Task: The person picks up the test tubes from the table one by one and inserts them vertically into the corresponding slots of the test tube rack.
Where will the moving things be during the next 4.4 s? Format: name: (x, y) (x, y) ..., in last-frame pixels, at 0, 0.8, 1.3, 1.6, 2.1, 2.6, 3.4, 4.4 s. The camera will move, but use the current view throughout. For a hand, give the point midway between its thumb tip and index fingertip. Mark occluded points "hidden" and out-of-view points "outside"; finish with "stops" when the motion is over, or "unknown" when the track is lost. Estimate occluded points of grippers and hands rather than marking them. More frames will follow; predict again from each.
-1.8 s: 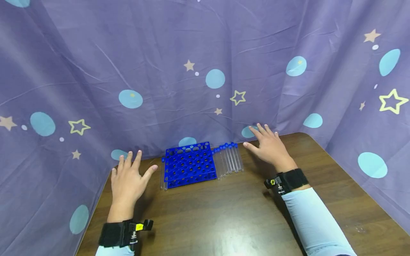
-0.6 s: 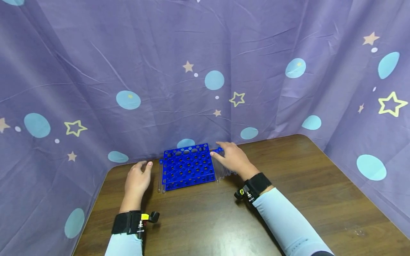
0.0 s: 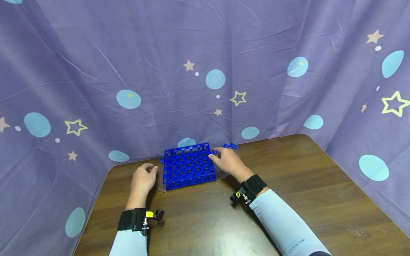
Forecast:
clear test tube with blue cap: (160, 176) (160, 176) (161, 175) (161, 175) (159, 175) (158, 176) (151, 170) (147, 163)
left hand: (150, 166) (155, 171) (155, 171) (155, 171) (154, 173) (152, 176) (146, 169) (142, 162)

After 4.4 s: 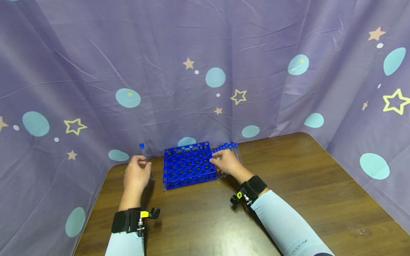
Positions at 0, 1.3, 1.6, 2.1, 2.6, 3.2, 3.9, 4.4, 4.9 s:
clear test tube with blue cap: (147, 162) (149, 149) (152, 143) (159, 138) (164, 143) (165, 147) stops
left hand: (142, 161) (146, 145) (148, 139) (155, 136) (158, 140) (160, 144) stops

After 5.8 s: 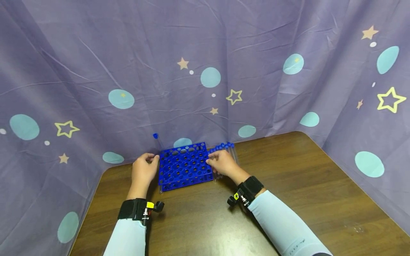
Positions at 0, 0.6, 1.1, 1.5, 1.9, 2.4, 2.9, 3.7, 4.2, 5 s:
left hand: (151, 156) (151, 166) (155, 171) stops
right hand: (202, 159) (202, 160) (202, 159) (202, 159) (202, 159) (209, 154) (225, 146) (231, 153) (231, 154) (234, 159)

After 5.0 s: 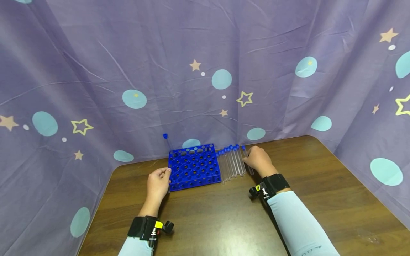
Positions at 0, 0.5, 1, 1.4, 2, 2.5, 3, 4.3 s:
clear test tube with blue cap: (247, 160) (248, 160) (248, 160) (248, 158) (244, 151) (243, 146) (242, 145) (208, 135)
right hand: (242, 161) (242, 161) (242, 161) (242, 157) (240, 148) (239, 145) (238, 142) (203, 132)

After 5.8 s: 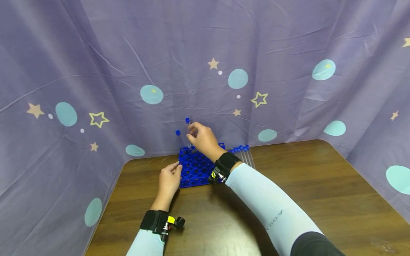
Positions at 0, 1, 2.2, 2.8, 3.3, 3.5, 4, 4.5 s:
clear test tube with blue cap: (189, 134) (189, 141) (190, 144) stops
right hand: (183, 132) (184, 139) (186, 143) (208, 138) (229, 140) (234, 141) (242, 143) (249, 147)

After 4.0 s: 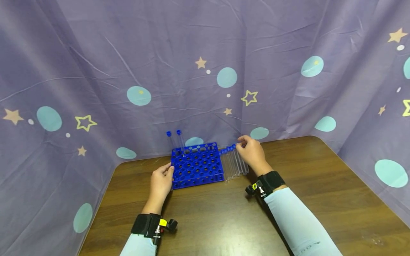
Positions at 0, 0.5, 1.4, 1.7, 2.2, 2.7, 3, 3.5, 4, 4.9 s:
clear test tube with blue cap: (243, 160) (243, 160) (243, 160) (243, 160) (246, 159) (249, 159) (249, 159) (250, 158) (250, 157) (249, 147)
right hand: (233, 142) (242, 146) (241, 152) (240, 153) (240, 154) (243, 156) (244, 155) (244, 155) (243, 155) (244, 144)

